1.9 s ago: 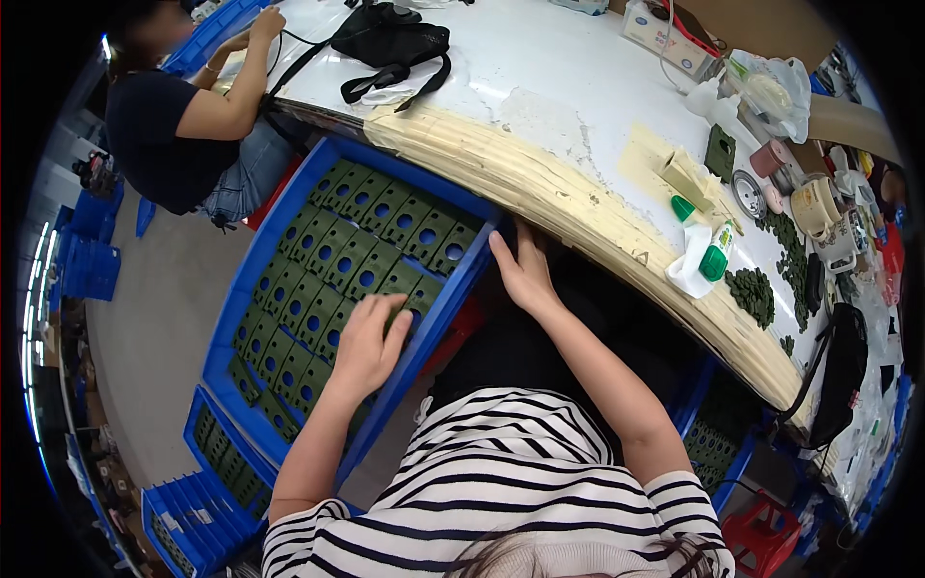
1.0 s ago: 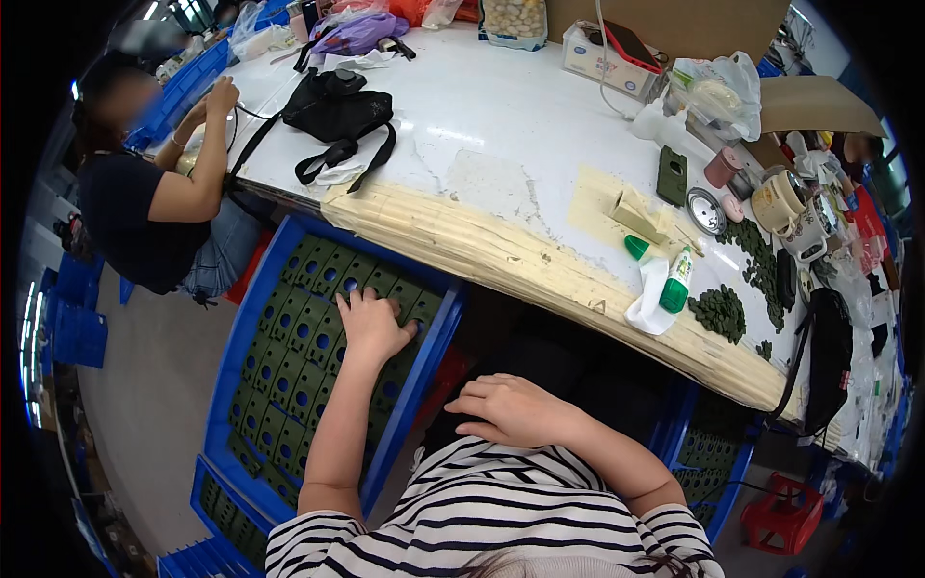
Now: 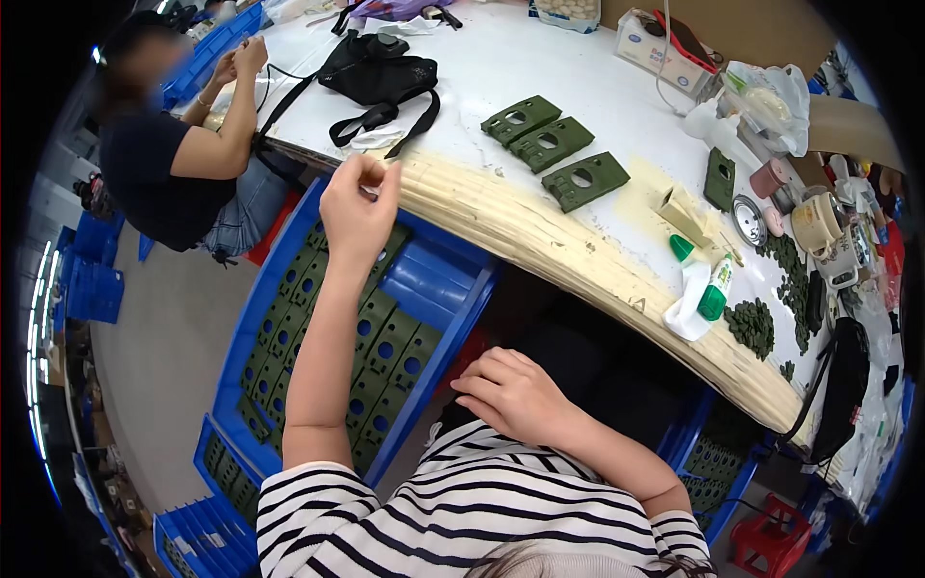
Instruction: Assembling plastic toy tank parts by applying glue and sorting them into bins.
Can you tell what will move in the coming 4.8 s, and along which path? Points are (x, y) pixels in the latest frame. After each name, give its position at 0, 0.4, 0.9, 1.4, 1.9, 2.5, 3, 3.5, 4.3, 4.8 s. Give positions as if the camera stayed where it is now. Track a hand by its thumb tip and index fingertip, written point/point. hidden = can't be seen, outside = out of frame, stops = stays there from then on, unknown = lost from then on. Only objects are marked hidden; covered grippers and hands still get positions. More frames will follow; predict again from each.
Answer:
bunch of green tank hulls: (379, 246) (359, 234) (358, 240) (326, 207) (507, 104) (458, 94) (458, 94) (458, 94) hidden hidden
bunch of green tank hulls: (397, 347) (379, 328) (372, 326) (377, 268) (570, 164) (541, 133) (541, 133) (541, 133) hidden hidden
bunch of green tank hulls: hidden hidden hidden hidden hidden (335, 296) (334, 291) (327, 239) (520, 119) (520, 119)
left hand: (404, 169)/(387, 177) (388, 263)/(369, 240) (374, 258)/(352, 246) (332, 230)/(313, 229) (500, 110)/(467, 99) (346, 190)/(331, 178) (344, 311)/(323, 295) (337, 268)/(318, 261) (356, 132)/(344, 130) (347, 227)/(323, 213)
right hand: (461, 402)/(459, 386) (407, 378)/(392, 353) (385, 354)/(369, 347) (401, 314)/(399, 307) (596, 182)/(577, 169) (585, 185)/(582, 173) (509, 378)/(510, 360) (486, 393)/(489, 376) (530, 406)/(529, 391) (522, 415)/(521, 400)

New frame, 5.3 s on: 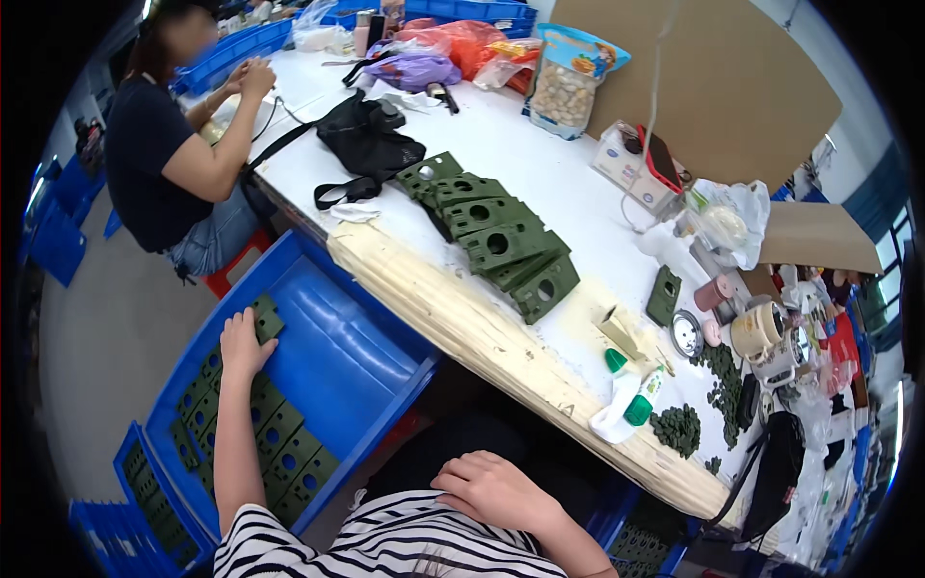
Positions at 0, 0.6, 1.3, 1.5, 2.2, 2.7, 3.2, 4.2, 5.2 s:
bunch of green tank hulls: (260, 322) (373, 200) hidden hidden hidden hidden hidden hidden hidden
bunch of green tank hulls: (296, 455) (296, 455) (296, 455) (296, 455) (298, 453) (304, 431) (507, 192) (506, 202) (506, 202)
left hand: (272, 347)/(253, 319) (385, 229)/(365, 183) (292, 347)/(274, 323) (279, 463)/(258, 424) (302, 474)/(284, 449) (306, 449)/(287, 442) (502, 210)/(465, 189) (263, 390)/(236, 350) (238, 397)/(230, 383)
right hand: (442, 500)/(445, 488) (443, 504)/(446, 490) (447, 511)/(454, 502) (431, 515)/(434, 505) (418, 524)/(420, 511) (431, 522)/(433, 510) (448, 512)/(452, 499) (446, 506)/(448, 493) (460, 506)/(460, 493)

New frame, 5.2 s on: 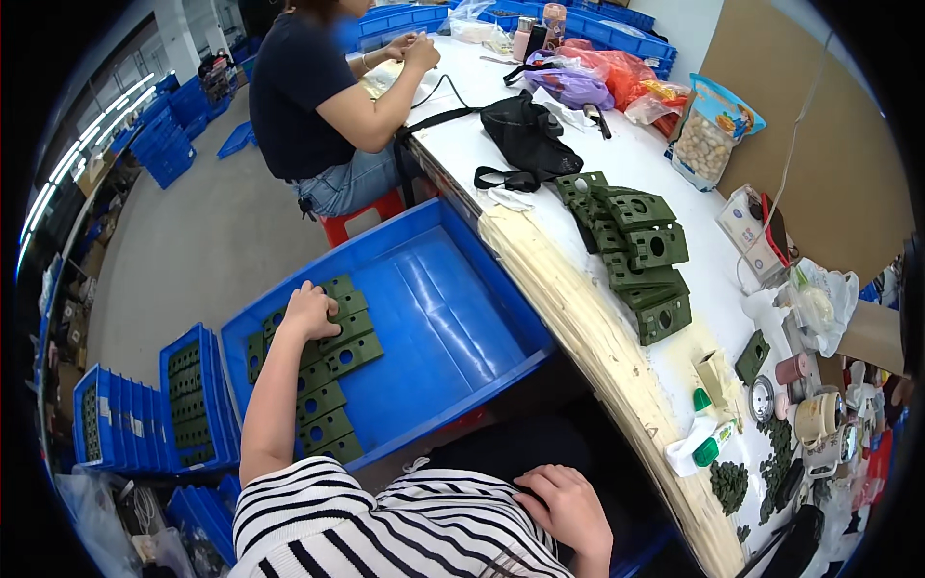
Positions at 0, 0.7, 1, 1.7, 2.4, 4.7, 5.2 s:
bunch of green tank hulls: (344, 318) (629, 182) (637, 197) (631, 194) (631, 194) hidden hidden
bunch of green tank hulls: hidden hidden hidden (359, 361) (312, 325) stops
left hand: (333, 331)/(329, 316) (617, 189)/(601, 171) (630, 189)/(608, 180) (349, 391)/(346, 344) (308, 347)/(294, 317) stops
right hand: (520, 495)/(524, 483) (531, 501)/(537, 489) (537, 501)/(542, 489) (523, 492)/(527, 481) (531, 499)/(536, 487) unknown

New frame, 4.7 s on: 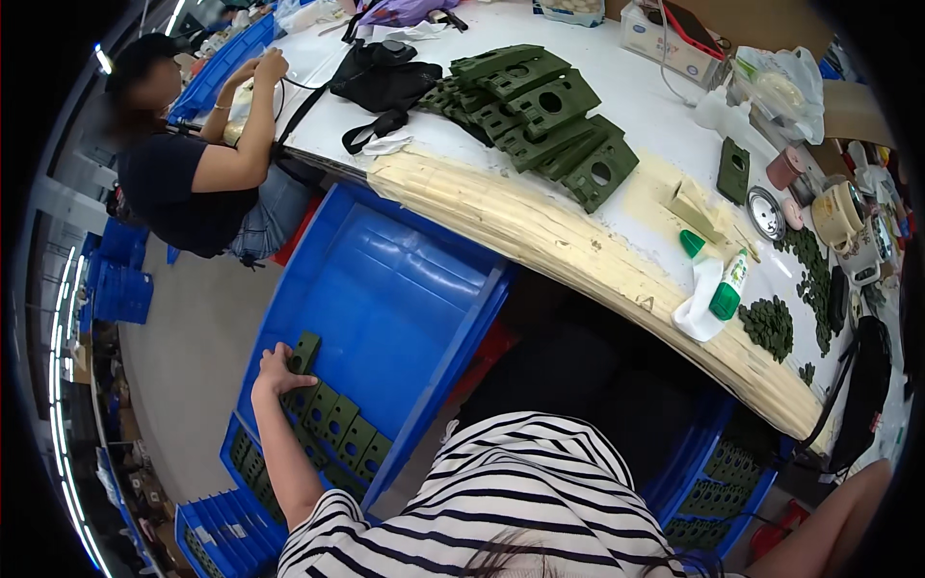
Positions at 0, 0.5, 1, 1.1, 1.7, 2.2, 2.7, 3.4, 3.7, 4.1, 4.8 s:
bunch of green tank hulls: (303, 355) (298, 357) (293, 349) (297, 345) (298, 394) (324, 399) (312, 370) (286, 375) (297, 369) (302, 365) (446, 38)
bunch of green tank hulls: (364, 448) (364, 448) (364, 448) (364, 448) (364, 448) (364, 448) (356, 431) (354, 424) (361, 412) (367, 377) (539, 91)
left hand: (313, 387)/(286, 356) (311, 387)/(284, 358) (304, 362)/(281, 352) (307, 360)/(283, 345) (307, 417)/(288, 397) (332, 417)/(307, 387) (317, 385)/(290, 358) (293, 388)/(257, 353) (306, 387)/(260, 335) (308, 379)/(265, 322) (457, 42)/(424, 24)

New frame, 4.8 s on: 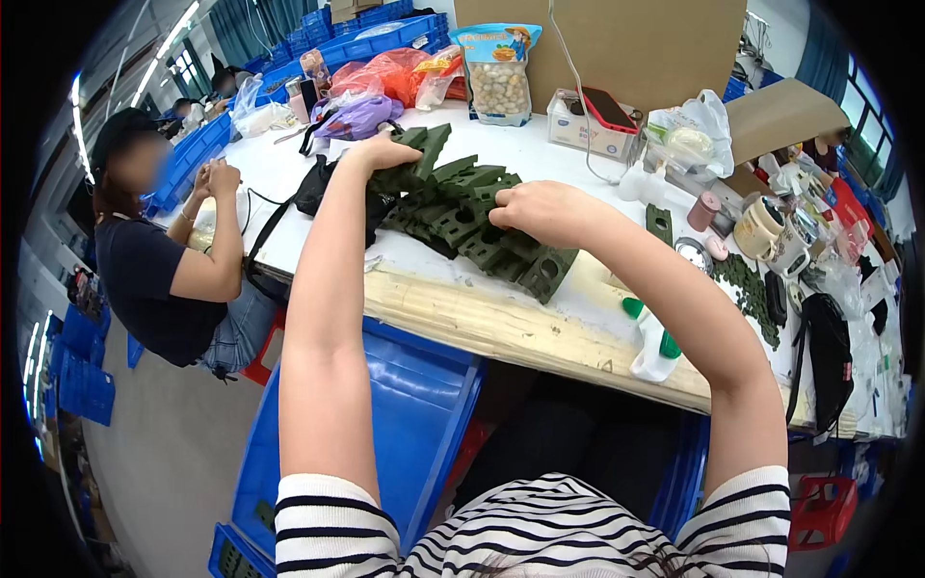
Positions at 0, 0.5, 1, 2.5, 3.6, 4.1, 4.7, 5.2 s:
bunch of green tank hulls: (412, 156) (424, 163) (414, 176) (414, 176) hidden hidden hidden hidden
bunch of green tank hulls: hidden hidden hidden (341, 567) (349, 571) (334, 546) (439, 127) (431, 132)
left hand: (421, 160)/(388, 140) (420, 162)/(412, 154) (360, 181)/(360, 158) (328, 547)/(288, 530) (359, 573)/(309, 551) (353, 568)/(307, 525) (415, 158)/(445, 103) (445, 151)/(447, 98)
right hand: (520, 222)/(513, 222) (536, 219)/(524, 214) (531, 278)/(537, 264) (519, 441)/(514, 423) (514, 485)/(499, 471) (524, 477)/(521, 457) (576, 459)/(575, 441) (567, 466)/(555, 443)

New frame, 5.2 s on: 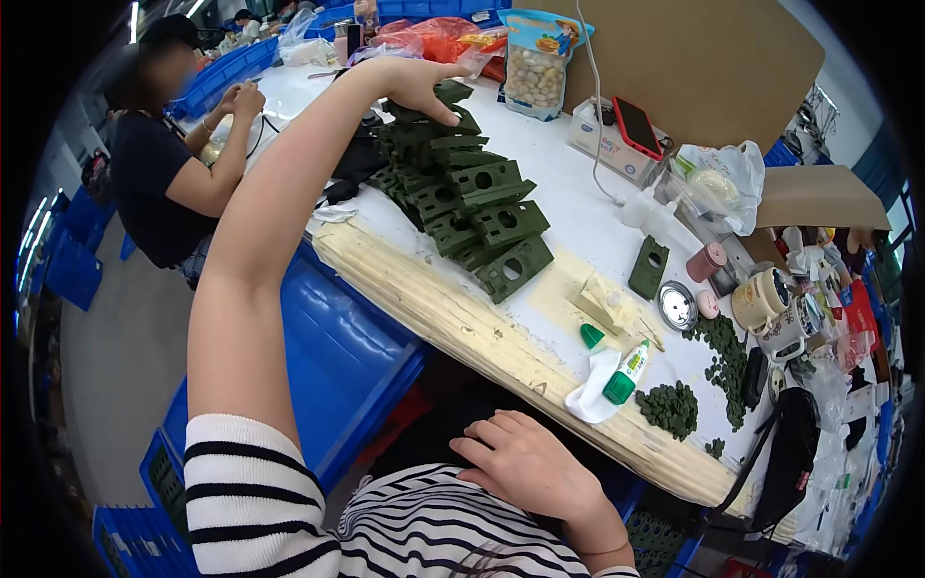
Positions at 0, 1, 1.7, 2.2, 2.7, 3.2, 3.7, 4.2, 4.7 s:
bunch of green tank hulls: (437, 98) (450, 119) stops
green tank hull: hidden (695, 246) (667, 220) (628, 166) (596, 140) (589, 144) (601, 148) (604, 204) (612, 277)
white and green glue bottle: (629, 373) (629, 373) (629, 373) (629, 373) (629, 373) (627, 375) (758, 384) (852, 373) (730, 278)
left hand: (447, 122)/(468, 70) (675, 276)/(750, 162) (645, 245)/(657, 172) (609, 161)/(627, 155) (585, 135)/(592, 133) (579, 136)/(590, 139) (593, 150)/(611, 137) (589, 195)/(619, 169) (617, 266)/(644, 255)
right hand: (466, 474)/(462, 447) (691, 272)/(717, 238) (724, 252)/(708, 245) (733, 246)/(726, 250) (703, 280)/(707, 270) (638, 388)/(627, 369) (723, 369)/(759, 360) (873, 411)/(856, 368) (754, 268)/(723, 259)

